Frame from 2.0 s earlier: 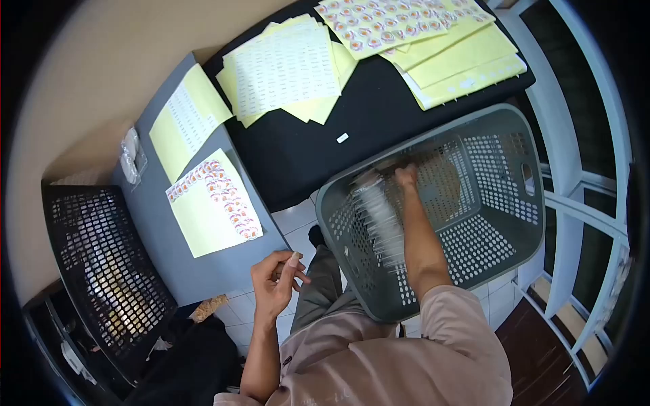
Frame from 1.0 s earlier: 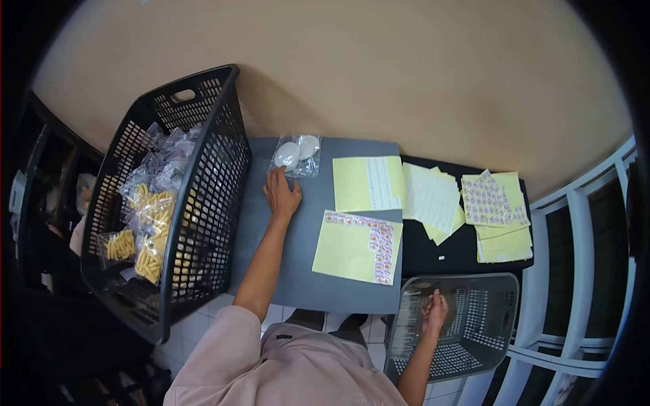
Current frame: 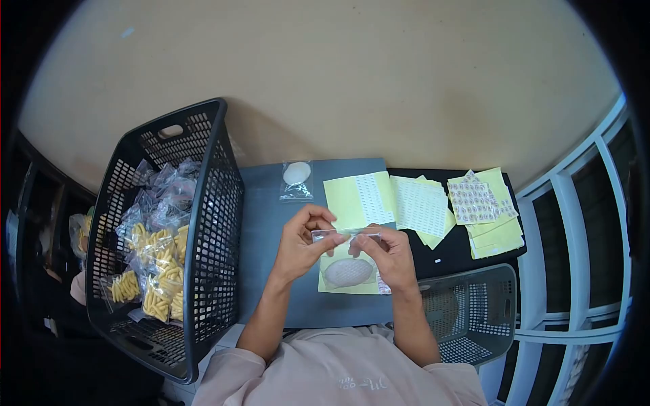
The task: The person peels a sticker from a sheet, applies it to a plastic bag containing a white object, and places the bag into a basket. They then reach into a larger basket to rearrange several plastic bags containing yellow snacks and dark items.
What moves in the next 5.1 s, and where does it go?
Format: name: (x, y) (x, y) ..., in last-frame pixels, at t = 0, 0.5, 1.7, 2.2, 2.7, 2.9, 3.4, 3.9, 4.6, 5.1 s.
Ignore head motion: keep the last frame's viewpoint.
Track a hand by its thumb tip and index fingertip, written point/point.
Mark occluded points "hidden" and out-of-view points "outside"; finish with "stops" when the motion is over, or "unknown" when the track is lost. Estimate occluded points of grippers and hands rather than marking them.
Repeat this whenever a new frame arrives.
clear zip bag with white round object: (346, 262) (351, 254) (342, 250) (332, 233) (331, 236) (332, 237) (352, 253) (370, 254) stops
left hand: (343, 238)/(338, 219) (339, 215)/(339, 233) (330, 202)/(330, 230) (318, 216)/(332, 223) (318, 235)/(327, 235) (315, 237)/(325, 237) (342, 243)/(354, 247) (361, 245)/(372, 249) stops
right hand: (357, 243)/(353, 241) (377, 223)/(365, 230) (367, 233)/(371, 242) (349, 240)/(347, 236) (342, 247)/(335, 241) (341, 250)/(338, 241) (390, 265)/(400, 251) (400, 252)/(407, 248) stops

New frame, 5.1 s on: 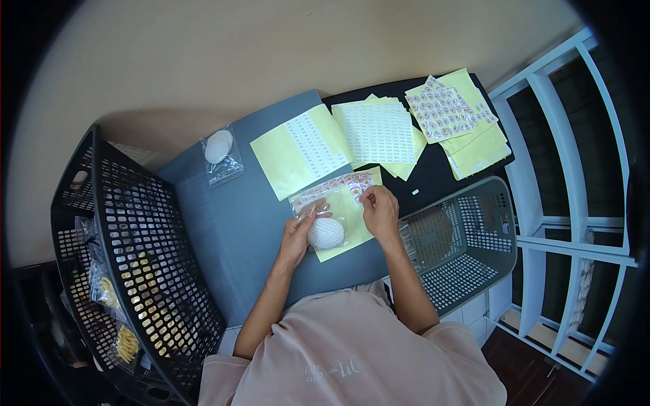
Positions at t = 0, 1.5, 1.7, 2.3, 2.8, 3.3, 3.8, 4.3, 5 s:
clear zip bag with white round object: (323, 223) (288, 212) (280, 203) (252, 167) (252, 168) (249, 171) (250, 176) (262, 182) (282, 244)
round orange logo sticker: (362, 196) (316, 167) (322, 155) (273, 196) (269, 191) (267, 190) (264, 194) (273, 198) (290, 256)
left hand: (313, 211)/(325, 204) (277, 203)/(287, 194) (262, 194)/(279, 183) (235, 156)/(262, 149) (237, 159)/(262, 149) (232, 166)/(257, 154) (229, 167)/(256, 159) (240, 170)/(263, 166) (259, 227)/(278, 224)
right hand: (364, 198)/(367, 198) (307, 217)/(324, 176) (318, 197)/(332, 167) (287, 188)/(288, 184) (284, 183)/(285, 178) (274, 183)/(284, 178) (272, 186)/(294, 160) (269, 194)/(293, 174) (283, 264)/(297, 236)

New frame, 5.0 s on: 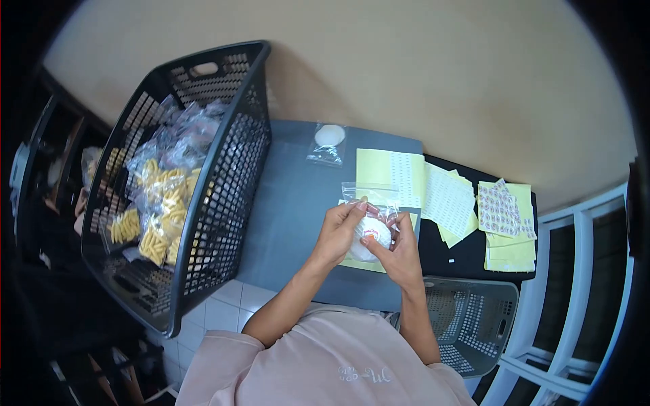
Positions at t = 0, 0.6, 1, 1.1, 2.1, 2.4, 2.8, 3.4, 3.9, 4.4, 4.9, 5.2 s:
clear zip bag with white round object: (370, 224) (323, 271) (297, 326) (297, 341) (315, 306) (329, 285) (349, 268) (362, 248) (353, 275) (307, 325) (311, 370) (341, 382)
round orange logo sticker: (370, 236) (329, 277) (306, 323) (304, 336) (312, 311) (326, 292) (347, 276) (362, 256) hidden hidden hidden (342, 376)
small white label: hidden hidden hidden hidden hidden hidden (425, 202) (412, 208) (340, 270) (300, 314) (310, 350) hidden
left hand: (360, 202)/(373, 210) (320, 249)/(333, 252) (301, 302)/(314, 302) (300, 319)/(314, 317) (307, 283)/(315, 287) (320, 264)/(328, 267) (340, 247)/(345, 247) (346, 238)/(358, 228) (336, 274)/(352, 253) (301, 317)/(318, 298) (305, 356)/(325, 341) (334, 356)/(350, 348)
right hand: (363, 238)/(384, 225) (324, 280)/(330, 262) (308, 327)/(312, 310) (305, 336)/(308, 323) (423, 203)/(427, 202) (419, 199)/(424, 199) (424, 201)/(425, 201) (410, 208)/(412, 208) (345, 271)/(349, 266) (306, 314)/(312, 312) (319, 351)/(323, 350) (363, 363)/(375, 358)

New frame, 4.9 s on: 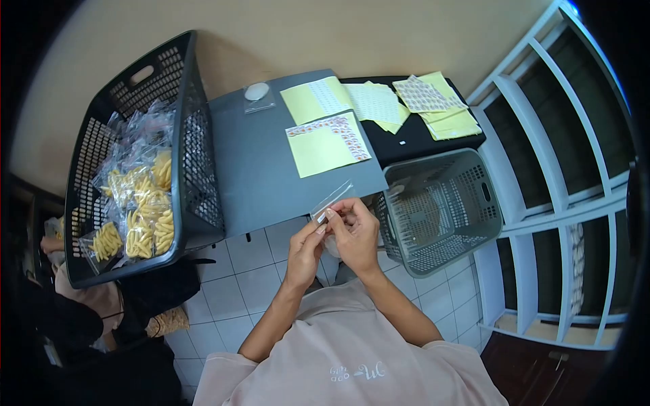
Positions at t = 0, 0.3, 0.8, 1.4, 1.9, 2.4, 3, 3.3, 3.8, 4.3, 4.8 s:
clear zip bag with white round object: (333, 218) (369, 230) (424, 225) (430, 193) (401, 191) (401, 187) (400, 189) (400, 189) hidden hidden hidden
clear zip bag with white round object: (258, 95) (258, 95) (258, 95) (258, 95) (258, 95) (258, 95) (258, 95) (258, 95) (264, 92) (292, 123) (308, 112)
left hand: (322, 229)/(331, 210) (347, 221)/(358, 212) (409, 217)/(411, 218) (421, 220)/(412, 207) (413, 236)/(405, 231) (413, 238)/(405, 234) (375, 160)/(376, 163) (262, 116)/(260, 101) (250, 93)/(251, 92) (280, 100)/(294, 95) (313, 88)/(314, 84)
right hand: (331, 211)/(334, 210) (377, 214)/(384, 208) (420, 235)/(416, 231) (430, 198)/(428, 195) (405, 195)/(402, 193) (405, 196)/(409, 188) (432, 207)/(422, 213) (438, 219)/(437, 216) (385, 150)/(387, 145) (316, 118)/(314, 111) (332, 88)/(314, 92)

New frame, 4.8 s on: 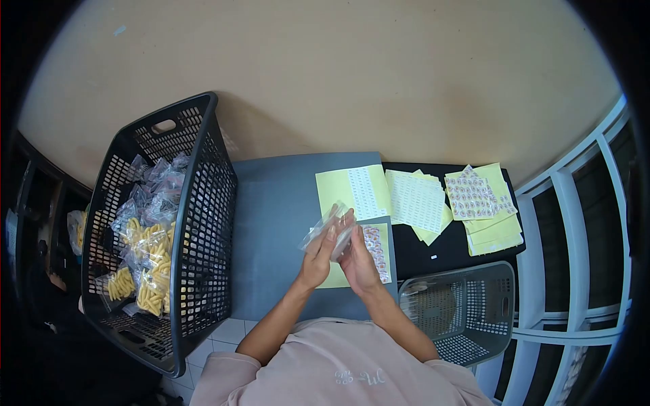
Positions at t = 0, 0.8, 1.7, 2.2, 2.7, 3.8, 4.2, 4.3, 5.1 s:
clear zip bag with white round object: (331, 233) (344, 253) (326, 290) (319, 279) (327, 285) (317, 277) (336, 260) (342, 255) (344, 251)
left hand: (334, 232)/(341, 212) (332, 219)/(337, 224) (324, 257)/(320, 273) (304, 242)/(309, 262) (321, 256)/(319, 270) (307, 240)/(311, 252) (323, 231)/(328, 238) (328, 227)/(330, 235) (325, 225)/(327, 234)
right hand: (360, 226)/(341, 217) (344, 252)/(340, 247) (328, 270)/(331, 275) (325, 270)/(326, 273) (324, 267)/(329, 272) (365, 242)/(368, 233) (367, 240)/(368, 237) (368, 240)/(369, 238) (377, 248)/(377, 245)

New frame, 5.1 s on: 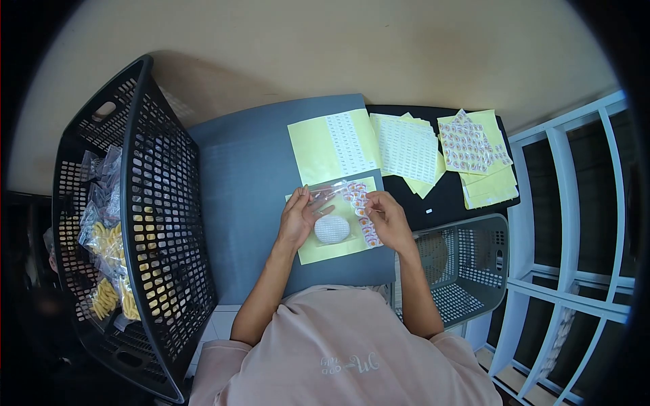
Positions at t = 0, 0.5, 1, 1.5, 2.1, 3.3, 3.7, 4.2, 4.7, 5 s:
clear zip bag with white round object: (330, 215) (329, 206) (325, 205) (326, 205) (327, 204) (325, 201) (326, 204) (304, 202) stops
round orange logo sticker: (364, 211) (339, 225) (332, 221) (332, 219) (330, 219) hidden (329, 216) (311, 212) stops
left hand: (305, 189)/(309, 200) (299, 173)/(310, 178) (294, 171)/(306, 178) (295, 173)/(308, 172) (294, 173)/(307, 174) (320, 185)/(329, 188) (321, 189)/(330, 194) (297, 189)/(307, 193) (289, 191)/(301, 193) (289, 192)/(301, 192)
right hand: (369, 212)/(370, 208) (348, 222)/(350, 217) (340, 218)/(343, 213) (337, 217)/(340, 209) (328, 215)/(337, 199) (320, 217)/(322, 198) (322, 225)/(322, 202) (352, 197)/(350, 190) (376, 162)/(383, 160) (376, 161)/(381, 161)

